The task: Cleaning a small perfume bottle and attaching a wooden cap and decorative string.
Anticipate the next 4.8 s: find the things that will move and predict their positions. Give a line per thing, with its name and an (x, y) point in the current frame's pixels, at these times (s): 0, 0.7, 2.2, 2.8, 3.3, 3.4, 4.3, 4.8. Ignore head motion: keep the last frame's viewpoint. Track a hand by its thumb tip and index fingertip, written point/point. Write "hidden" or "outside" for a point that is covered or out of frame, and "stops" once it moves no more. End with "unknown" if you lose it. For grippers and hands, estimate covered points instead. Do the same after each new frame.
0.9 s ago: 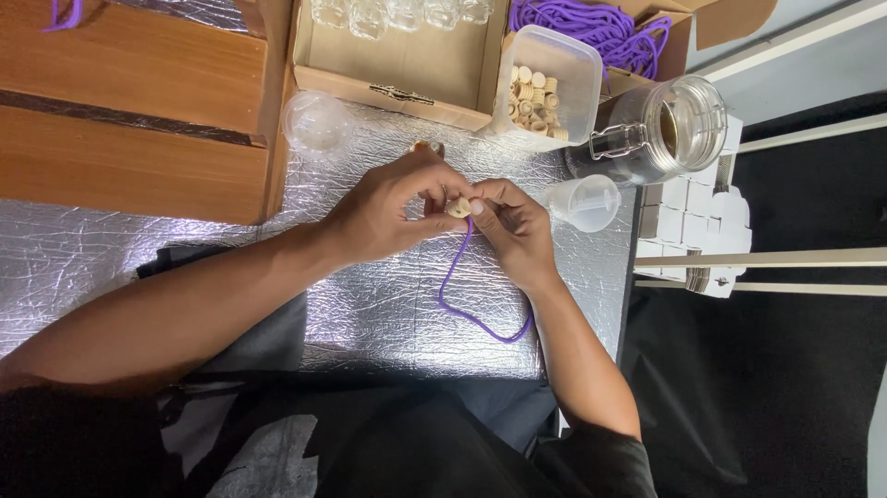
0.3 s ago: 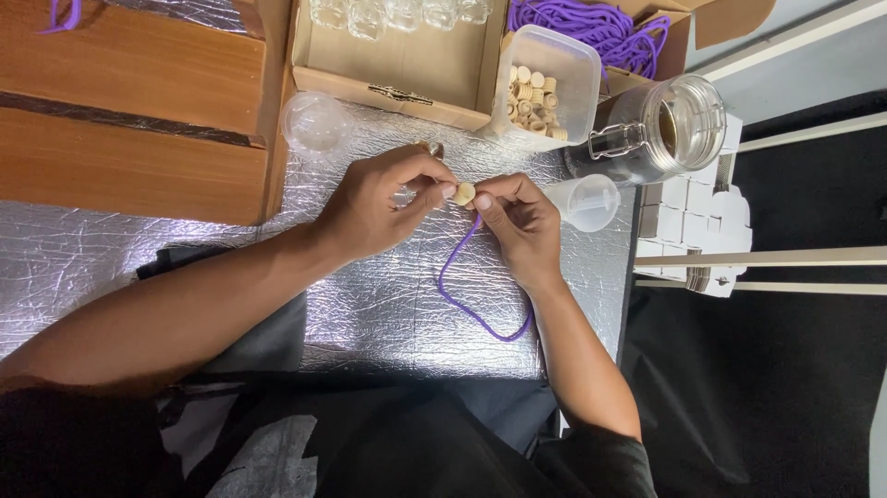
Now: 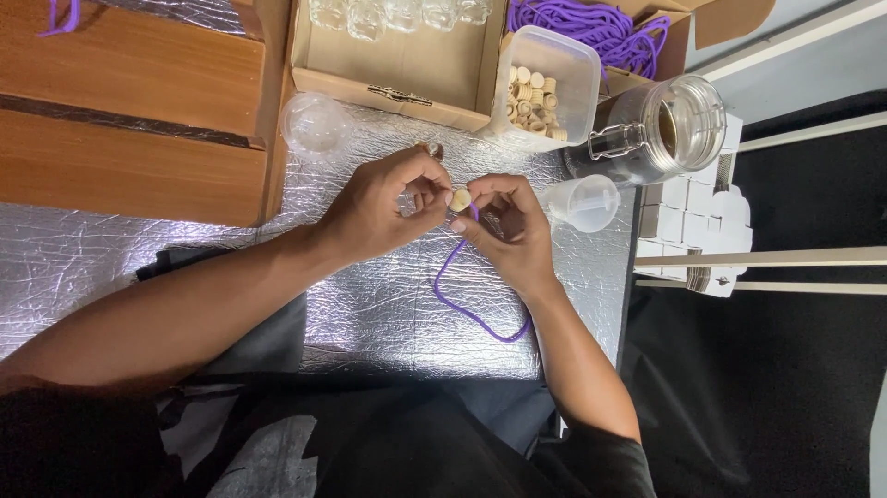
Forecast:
small wooden cap: (460, 201) (468, 207) (485, 198) (492, 194) (498, 192) (499, 191) (508, 186) (509, 186)
purple string: (449, 303) (456, 303) (475, 290) (483, 281) (494, 270) (495, 270) (513, 271) (515, 276)
left hand: (450, 199)/(441, 194) (444, 198)/(437, 193) (445, 210)/(469, 186) (444, 218)/(476, 180) (443, 229)/(483, 180) (443, 231)/(484, 181) (438, 252)/(492, 179) (434, 271)/(493, 185)
right hand: (449, 219)/(471, 184) (466, 212)/(468, 193) (486, 203)/(490, 181) (492, 202)/(497, 181) (497, 199)/(503, 181) (496, 199)/(504, 181) (506, 194)/(513, 172) (505, 193)/(514, 170)

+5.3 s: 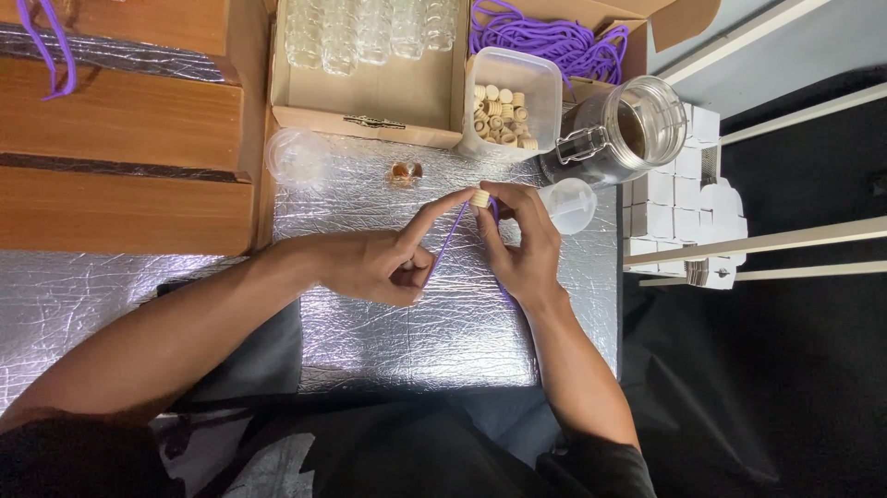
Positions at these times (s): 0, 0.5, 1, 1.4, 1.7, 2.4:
small wooden cap: (481, 198) (487, 198) (460, 215) (462, 212) (466, 210) (470, 208)
purple string: (495, 212) (499, 210) (477, 224) (477, 221) (481, 221) (488, 222)
left hand: (415, 298)/(467, 203) (439, 272)/(470, 194) (436, 223)/(449, 207) (436, 225)/(454, 203) (435, 229)/(454, 200) (437, 235)/(460, 198)
right hand: (479, 206)/(483, 184) (484, 206)/(490, 183) (462, 221)/(462, 203) (464, 217)/(465, 201) (469, 215)/(469, 200) (471, 212)/(475, 198)

